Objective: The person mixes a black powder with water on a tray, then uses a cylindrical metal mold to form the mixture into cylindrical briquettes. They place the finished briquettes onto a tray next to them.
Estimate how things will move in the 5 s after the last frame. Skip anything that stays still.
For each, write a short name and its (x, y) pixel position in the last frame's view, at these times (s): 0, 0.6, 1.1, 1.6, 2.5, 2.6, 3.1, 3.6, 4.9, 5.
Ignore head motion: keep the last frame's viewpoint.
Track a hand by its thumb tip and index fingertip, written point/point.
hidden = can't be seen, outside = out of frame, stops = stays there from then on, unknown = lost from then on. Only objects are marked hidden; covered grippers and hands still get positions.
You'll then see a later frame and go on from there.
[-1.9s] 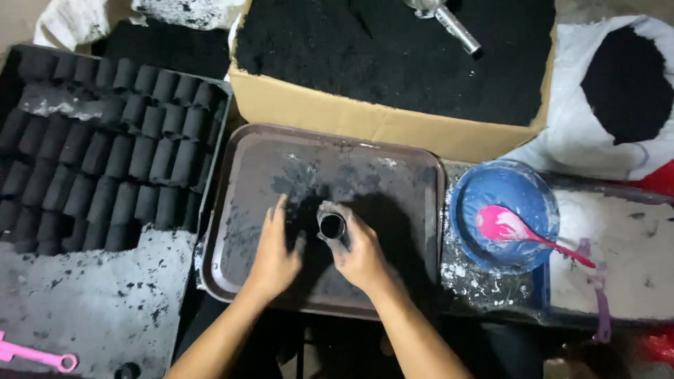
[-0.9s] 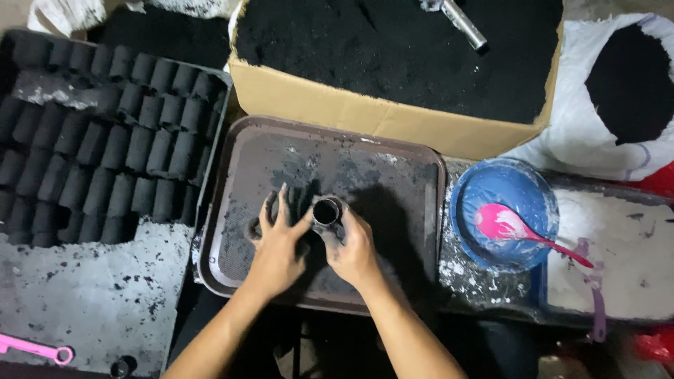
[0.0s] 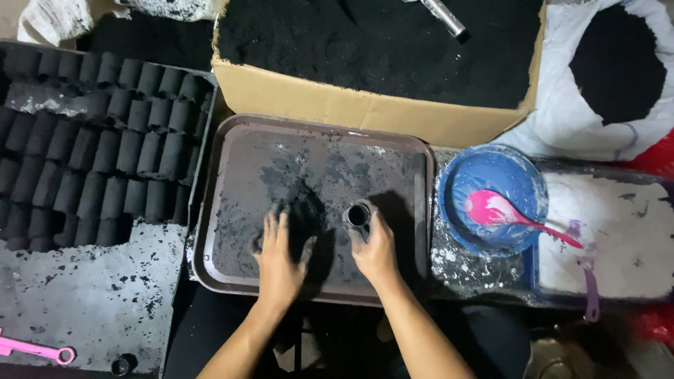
cylindrical metal mold: (358, 216) (327, 231) (224, 199) (246, 200) (247, 199) (248, 201) (240, 200) (237, 204) (246, 202) (250, 202)
left hand: (314, 244)/(290, 212) (330, 246)/(323, 214) (241, 215)/(225, 195) (250, 214)/(239, 194) (247, 217)/(236, 190) (247, 218)/(235, 189) (249, 216)/(236, 184) (243, 221)/(235, 189) (252, 217)/(240, 186) (253, 219)/(241, 188)
right hand: (348, 227)/(359, 208) (338, 239)/(328, 216) (283, 233)/(298, 200) (294, 223)/(290, 203) (292, 218)/(290, 204) (292, 217)/(294, 203) (275, 204)/(288, 186) (227, 207)/(236, 183) (236, 201)/(229, 193) (257, 200)/(254, 187)

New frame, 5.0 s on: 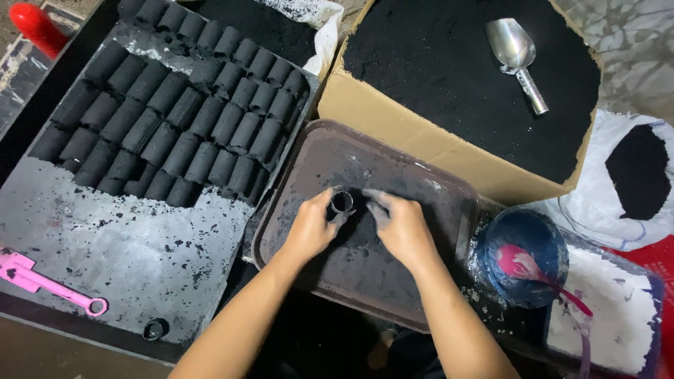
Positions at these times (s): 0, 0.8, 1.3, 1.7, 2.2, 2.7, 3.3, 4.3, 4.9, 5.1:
right hand: (372, 206)/(366, 193) (353, 229)/(351, 212) (378, 209)/(380, 201) (379, 203)/(378, 191) (351, 201)/(348, 187) (348, 217)/(334, 194) (381, 217)/(382, 198) (350, 226)/(351, 214) (375, 237)/(364, 225) (375, 222)/(372, 206)

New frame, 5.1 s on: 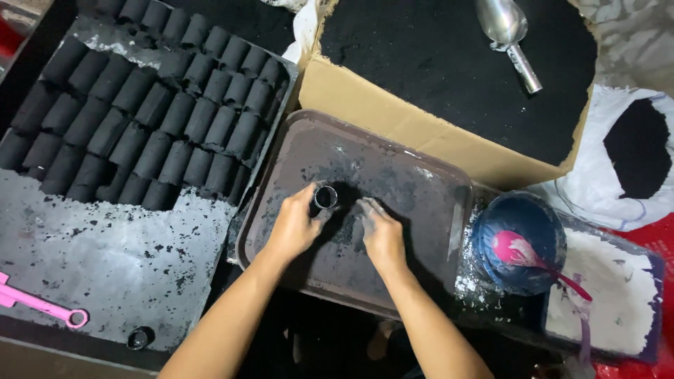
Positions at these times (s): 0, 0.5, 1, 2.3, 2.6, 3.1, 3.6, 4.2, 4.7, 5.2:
right hand: (363, 217)/(358, 201) (352, 195)/(354, 180) (330, 208)/(317, 192) (358, 238)/(373, 230) (338, 234)/(342, 214) (356, 212)/(358, 201) (336, 202)/(329, 187) (338, 200)/(327, 179) (330, 204)/(324, 185) (350, 196)/(344, 182)

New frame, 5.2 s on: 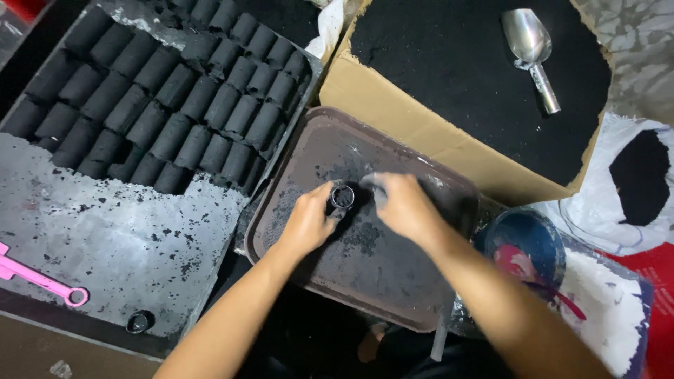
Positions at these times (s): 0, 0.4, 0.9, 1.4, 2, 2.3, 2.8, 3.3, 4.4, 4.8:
right hand: (371, 194)/(365, 180) (355, 227)/(349, 212) (346, 241)/(375, 212) (356, 246)/(346, 232) (361, 195)/(355, 183) (355, 197)/(348, 181) (355, 199)/(350, 178) (350, 205)/(347, 180) (343, 199)/(345, 172) (351, 188)/(348, 186)

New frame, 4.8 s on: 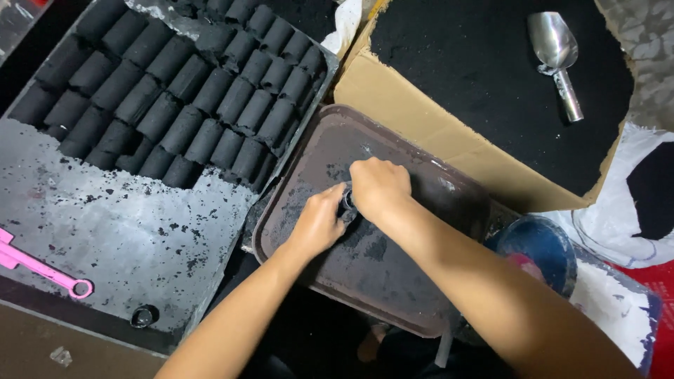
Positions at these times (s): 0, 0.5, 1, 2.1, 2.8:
left hand: (335, 223)/(342, 188) (337, 224)/(344, 189) (335, 220)/(345, 185) (338, 220)/(350, 190) (341, 218)/(353, 207)
right hand: (364, 192)/(361, 189) (364, 189)/(362, 187) (362, 202)/(356, 182) (359, 270)/(406, 238) (354, 235)/(374, 186)

